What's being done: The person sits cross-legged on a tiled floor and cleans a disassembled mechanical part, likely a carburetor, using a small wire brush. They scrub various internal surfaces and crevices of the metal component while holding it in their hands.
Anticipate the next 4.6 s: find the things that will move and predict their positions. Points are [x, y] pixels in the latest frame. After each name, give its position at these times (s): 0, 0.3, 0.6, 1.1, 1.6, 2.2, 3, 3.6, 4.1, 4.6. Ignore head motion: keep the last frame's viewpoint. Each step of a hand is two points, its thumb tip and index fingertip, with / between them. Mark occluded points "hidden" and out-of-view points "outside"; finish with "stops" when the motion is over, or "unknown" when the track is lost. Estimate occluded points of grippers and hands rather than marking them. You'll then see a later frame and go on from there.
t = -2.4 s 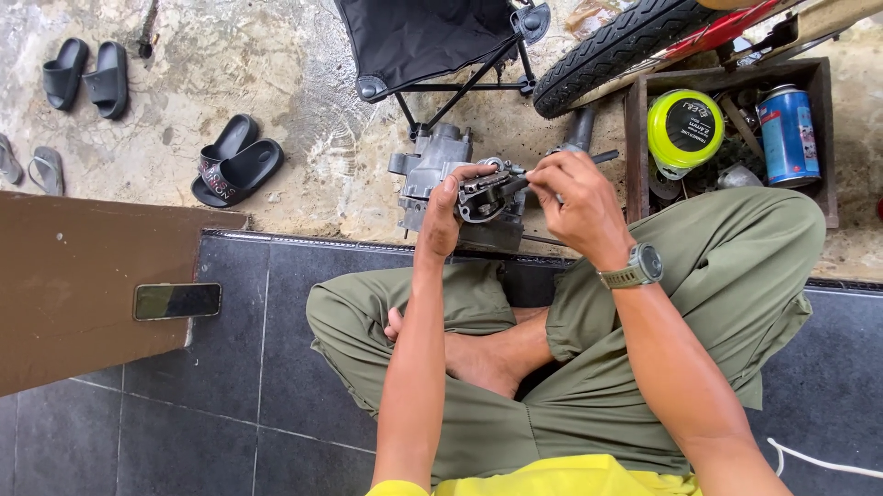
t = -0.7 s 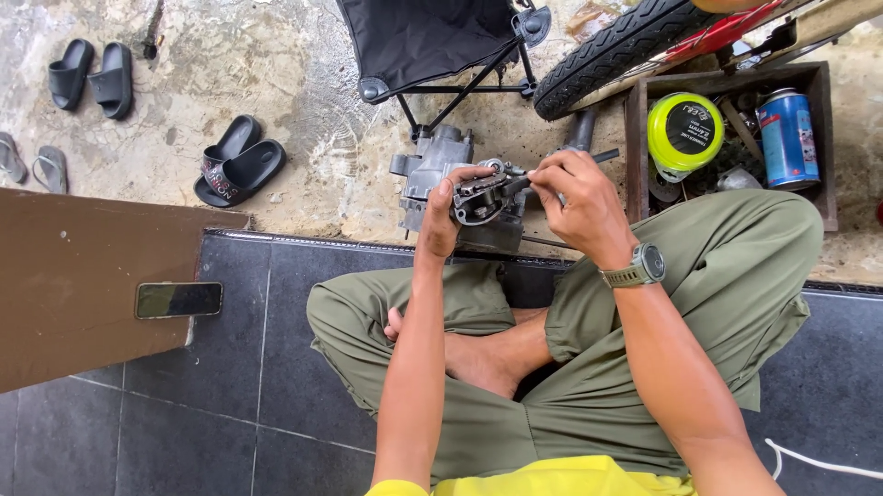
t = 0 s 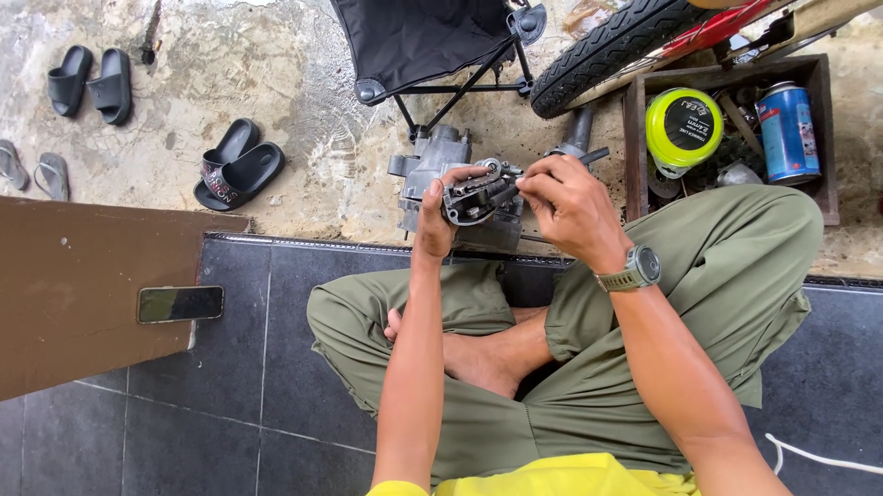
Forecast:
small grey metal mechanical part: [472, 197] [465, 200] [444, 205] [447, 206] [457, 200] stops
small black wire brush: [509, 193] [507, 196] [528, 180] [524, 200] [512, 211] [514, 207] [514, 205] [522, 205] [512, 214] [517, 209]
left hand: [428, 180]/[483, 167] [421, 180]/[481, 166] [395, 189]/[466, 169] [400, 195]/[465, 172] [416, 196]/[466, 164] [419, 200]/[458, 163] [417, 208]/[455, 168] stops
right hand: [523, 188]/[524, 193] [519, 192]/[520, 197] [534, 191]/[526, 182] [508, 226]/[496, 203] [486, 225]/[475, 210] [479, 213]/[476, 203] [478, 209]/[475, 204] [483, 213]/[485, 200] [473, 210]/[474, 202] [473, 211]/[473, 205]

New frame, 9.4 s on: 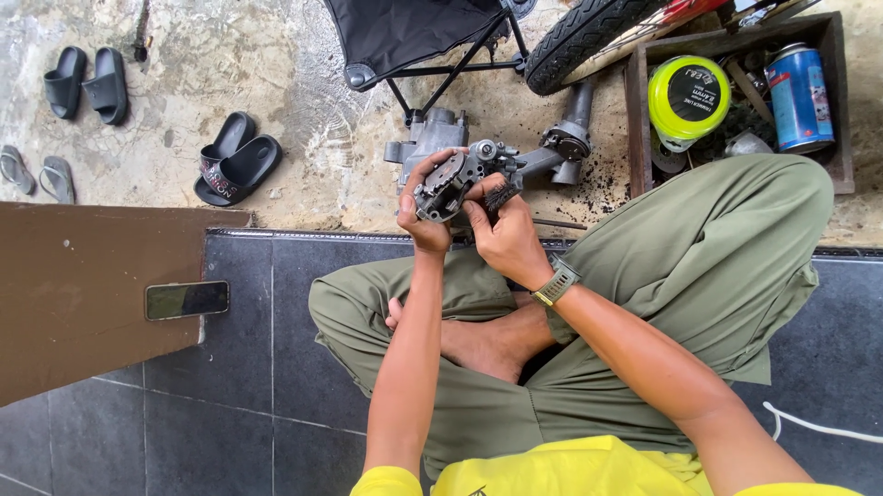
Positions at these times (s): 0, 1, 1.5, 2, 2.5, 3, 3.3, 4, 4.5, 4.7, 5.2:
small grey metal mechanical part: [444, 187] [443, 187] [441, 187] [448, 186] [454, 184] [461, 188] stops
small black wire brush: [502, 194] [498, 203] [520, 169] [496, 182] [494, 175] [503, 172] [503, 175] [505, 174] [497, 182] [502, 176] [497, 183]
left hand: [404, 198]/[447, 152] [403, 197]/[446, 151] [394, 196]/[441, 151] [397, 187]/[442, 152] [405, 182]/[452, 151] [412, 181]/[461, 154] [415, 180]/[464, 154] [415, 179]/[469, 157] stops
right hand: [470, 195]/[466, 191] [467, 195]/[464, 197] [502, 193]/[488, 174] [501, 188]/[499, 178] [511, 177]/[502, 163] [515, 169]/[517, 167] [516, 169]/[518, 169] [520, 169]/[519, 169] [511, 175]/[510, 177] [516, 169]/[516, 170] [511, 177]/[510, 180]

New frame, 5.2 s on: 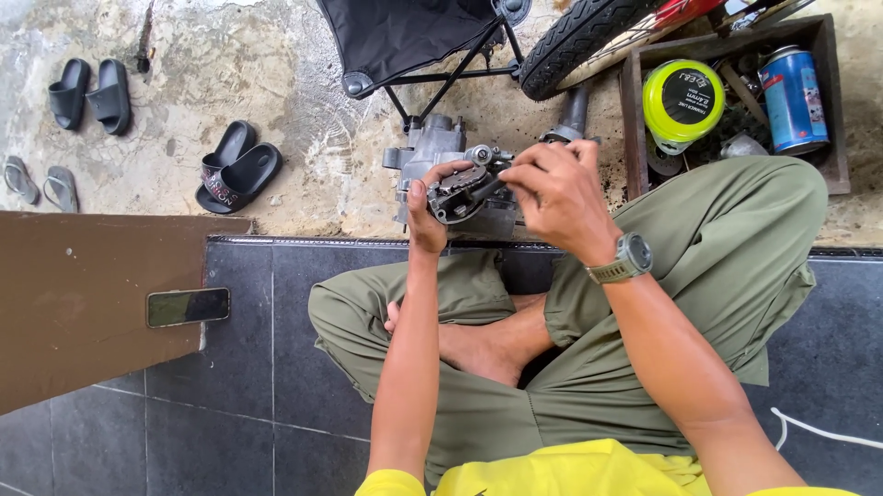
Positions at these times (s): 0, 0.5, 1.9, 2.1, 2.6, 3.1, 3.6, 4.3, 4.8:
small black wire brush: [491, 186] [489, 184] [490, 189] [509, 174] [485, 190] [499, 177] [496, 179] [497, 180] [488, 185]
right hand: [505, 180]/[505, 183] [503, 178]/[502, 180] [503, 183]/[501, 185] [521, 172]/[521, 169] [497, 182]/[498, 186] [512, 170]/[511, 172] [510, 173]/[507, 176] [512, 175]/[510, 176] [502, 179]/[499, 181]

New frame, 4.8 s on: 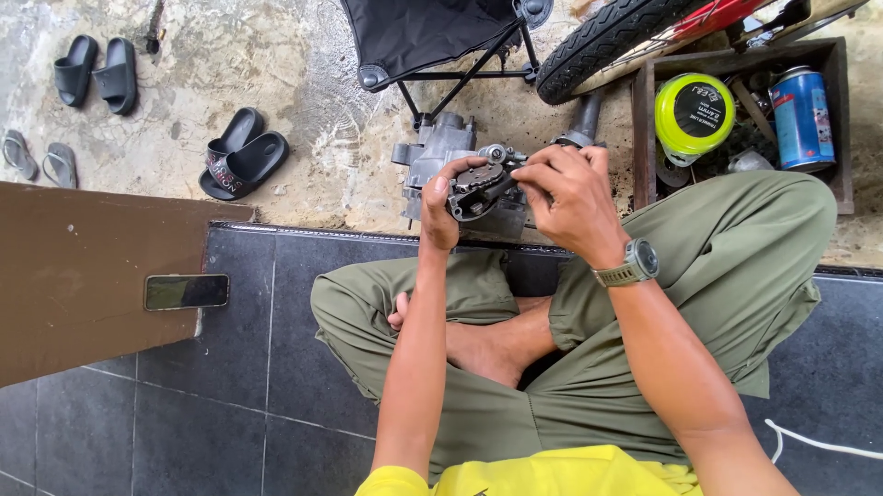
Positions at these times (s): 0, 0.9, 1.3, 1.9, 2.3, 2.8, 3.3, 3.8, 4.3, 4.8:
small black wire brush: [504, 185] [517, 177] [513, 178] [520, 175] [520, 176] [505, 187] [507, 184] [520, 180] [507, 187] [508, 186]
left hand: [442, 176]/[483, 156] [434, 180]/[465, 152] [443, 179]/[474, 158] [448, 178]/[486, 157] stops
right hand: [518, 180]/[514, 181] [532, 173]/[529, 171] [528, 174]/[524, 175] [533, 171]/[531, 171] [534, 172]/[532, 172] [520, 182]/[517, 184] [523, 179]/[520, 181] [534, 176]/[531, 175] [523, 184]/[519, 184] [522, 181]/[518, 182]

